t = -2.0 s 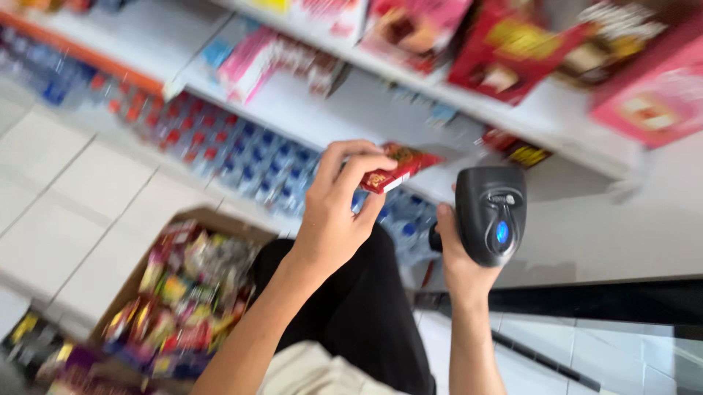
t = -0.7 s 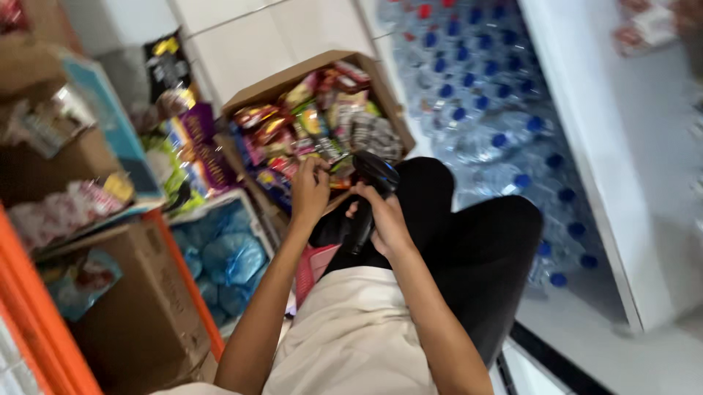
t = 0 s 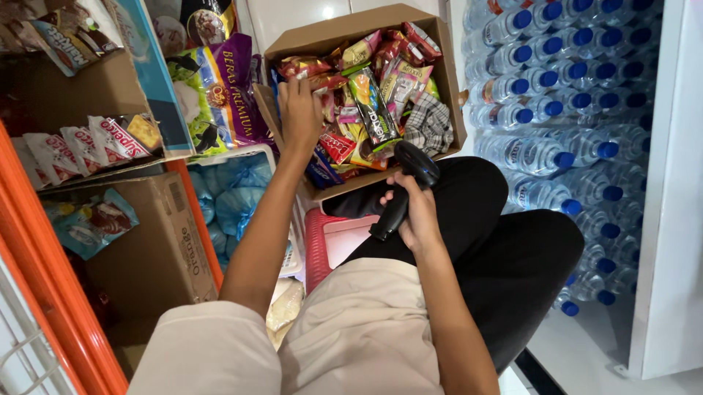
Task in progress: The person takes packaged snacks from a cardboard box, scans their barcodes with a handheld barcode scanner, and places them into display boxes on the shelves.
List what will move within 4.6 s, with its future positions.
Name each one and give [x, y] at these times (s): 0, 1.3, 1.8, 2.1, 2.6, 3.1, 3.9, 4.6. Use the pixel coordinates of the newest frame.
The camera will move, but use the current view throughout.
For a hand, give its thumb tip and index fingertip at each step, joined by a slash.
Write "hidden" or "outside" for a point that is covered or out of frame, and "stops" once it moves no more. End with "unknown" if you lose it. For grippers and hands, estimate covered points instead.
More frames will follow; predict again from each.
black handheld barcode scanner: [411, 172] [474, 234] [484, 234] [538, 225] outside outside outside outside
red Choco Pie packet: [322, 84] [439, 175] [449, 180] [503, 183] [666, 226] outside outside outside
left hand: [314, 95]/[311, 86] [440, 155]/[435, 152] [451, 166]/[447, 163] [486, 186]/[479, 184] [634, 286]/[678, 268] outside outside outside
right hand: [399, 175]/[398, 174] [474, 263]/[488, 239] [469, 261]/[488, 233] [510, 216]/[515, 210] [644, 252]/[665, 253] outside outside outside

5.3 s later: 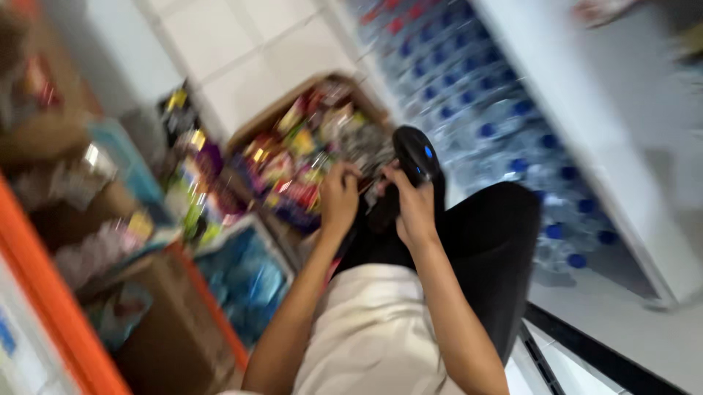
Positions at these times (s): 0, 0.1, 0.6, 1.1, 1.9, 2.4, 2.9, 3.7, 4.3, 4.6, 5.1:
black handheld barcode scanner: [412, 159] [378, 162] [353, 180] [366, 174] [478, 175] [479, 182] [450, 207] [543, 179] outside outside [624, 140]
red Choco Pie packet: [261, 148] [261, 148] [255, 129] [268, 138] [427, 172] [433, 172] [418, 163] [498, 160] outside outside outside
left hand: [350, 173]/[356, 172] [322, 175]/[318, 162] [277, 150]/[258, 120] [282, 155]/[299, 148] [415, 189]/[416, 174] [419, 166]/[420, 165] [417, 156]/[414, 157] [480, 198]/[485, 182] outside outside [641, 89]/[657, 63]
right hand: [390, 171]/[391, 167] [358, 172]/[360, 170] [341, 188]/[340, 184] [348, 187]/[349, 180] [442, 197]/[455, 173] [440, 196]/[449, 190] [441, 224]/[455, 209] [508, 179]/[513, 173] outside outside [576, 149]/[599, 136]

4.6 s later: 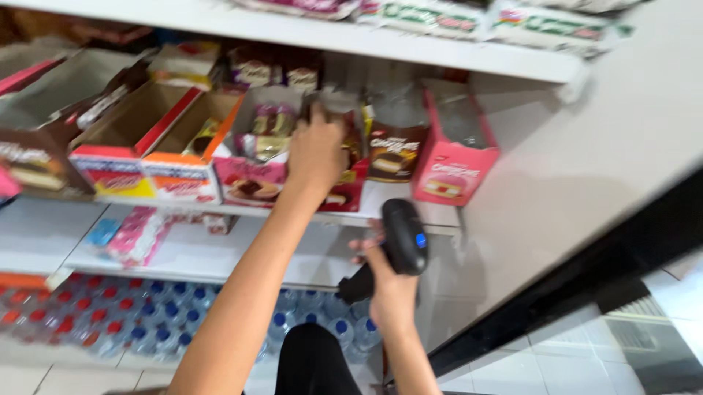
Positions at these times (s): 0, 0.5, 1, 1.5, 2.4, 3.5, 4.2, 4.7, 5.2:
black handheld barcode scanner: [400, 240] [295, 271] outside outside outside outside outside [258, 374] [365, 275]
red Choco Pie packet: [343, 132] [324, 105] stops
red Choco Pie packet: hidden hidden hidden hidden outside outside outside outside [299, 249]
left hand: [338, 151]/[338, 128] [250, 262]/[241, 250] outside outside outside outside outside outside [302, 271]/[288, 247]
right hand: [368, 243]/[377, 223] [278, 296]/[282, 278] outside outside outside outside outside [243, 394]/[241, 380] [323, 283]/[334, 262]

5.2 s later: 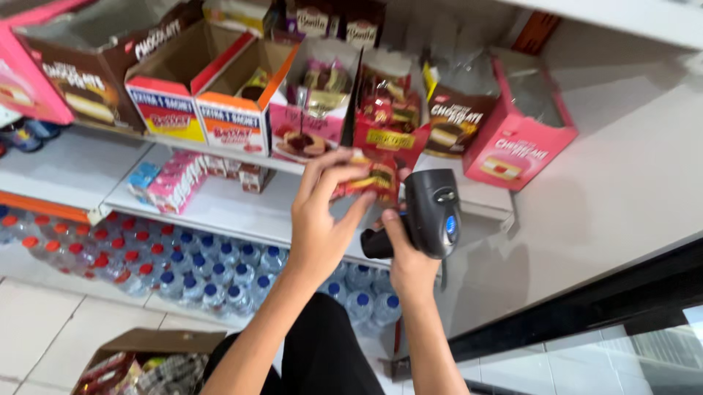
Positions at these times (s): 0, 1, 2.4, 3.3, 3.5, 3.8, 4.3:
black handheld barcode scanner: [431, 214] [427, 217] [227, 312] [214, 338] [223, 329] [249, 315] [285, 319]
red Choco Pie packet: [368, 178] [408, 86] hidden hidden hidden hidden hidden
red Choco Pie packet: hidden hidden [119, 301] outside outside [198, 380] [212, 375]
left hand: [371, 197]/[362, 170] [412, 100]/[407, 89] [151, 287]/[141, 283] outside outside [187, 378]/[178, 366] [197, 361]/[203, 364]
right hand: [386, 217]/[398, 198] [393, 222]/[403, 209] [215, 332]/[219, 327] [204, 358]/[205, 354] [213, 368]/[214, 350] [232, 358]/[233, 338] [254, 349]/[259, 339]

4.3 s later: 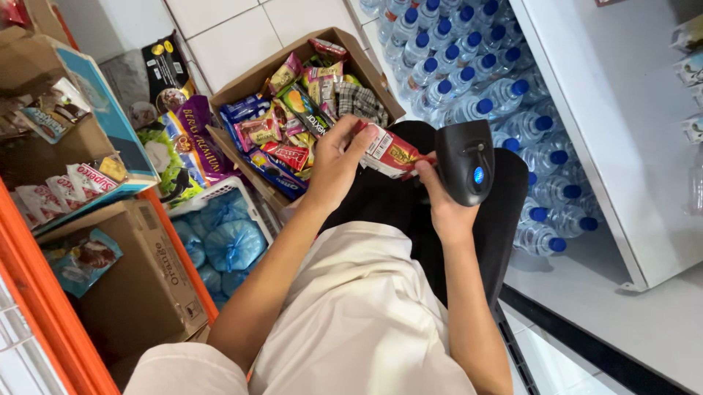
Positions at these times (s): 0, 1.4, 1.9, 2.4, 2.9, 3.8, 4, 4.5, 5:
black handheld barcode scanner: [466, 162] [450, 160] [431, 209] [488, 176] [610, 207] outside [692, 212] [441, 134] [405, 128]
red Choco Pie packet: [388, 153] [398, 177] [395, 160] [419, 161] [535, 161] outside outside hidden hidden
red Choco Pie packet: [328, 48] [328, 48] [328, 48] [328, 48] [328, 48] [328, 48] [328, 48] [328, 48] [342, 40]
left hand: [374, 130]/[373, 137] [399, 161]/[397, 160] [394, 140]/[387, 147] [409, 164]/[411, 158] [507, 190]/[517, 143] outside outside [389, 120]/[389, 118] [363, 61]/[356, 38]
right hand: [418, 163]/[427, 158] [414, 181]/[427, 165] [442, 236]/[447, 205] [452, 180]/[455, 167] [541, 188]/[573, 185] [699, 223]/outside [644, 194]/[665, 186] [421, 143]/[423, 137] [391, 135]/[391, 132]

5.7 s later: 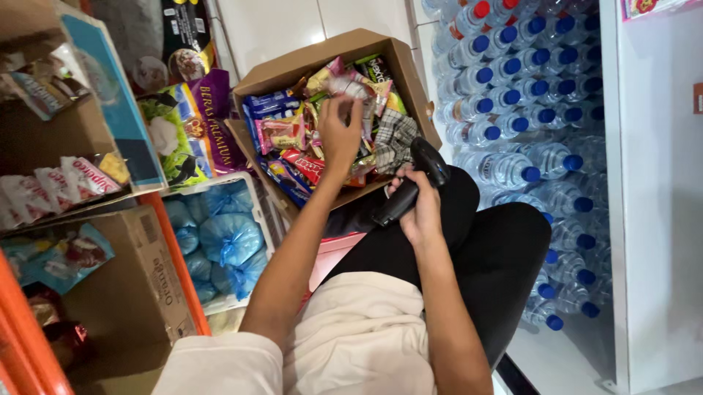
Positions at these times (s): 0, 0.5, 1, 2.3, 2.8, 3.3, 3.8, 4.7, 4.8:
black handheld barcode scanner: [425, 167] [424, 164] [429, 165] [476, 282] [513, 259] [520, 256] [482, 289] [501, 253] [519, 246]
red Choco Pie packet: [349, 87] [343, 97] [352, 99] [580, 340] [584, 356] [604, 384] [567, 344] [654, 379] outside
left hand: [358, 105]/[350, 101] [356, 99]/[316, 83] [363, 104]/[345, 85] [446, 203]/[443, 195] [449, 211]/[442, 205] [453, 213]/[449, 212] [447, 207]/[445, 201] [477, 260]/[477, 250] [483, 279]/[486, 271]
right hand: [410, 171]/[407, 167] [409, 169]/[406, 166] [410, 170]/[409, 164] [477, 304]/[494, 285] [481, 273]/[500, 262] [475, 254]/[487, 247] [490, 315]/[505, 288] [505, 252]/[479, 237] [504, 249]/[486, 231]

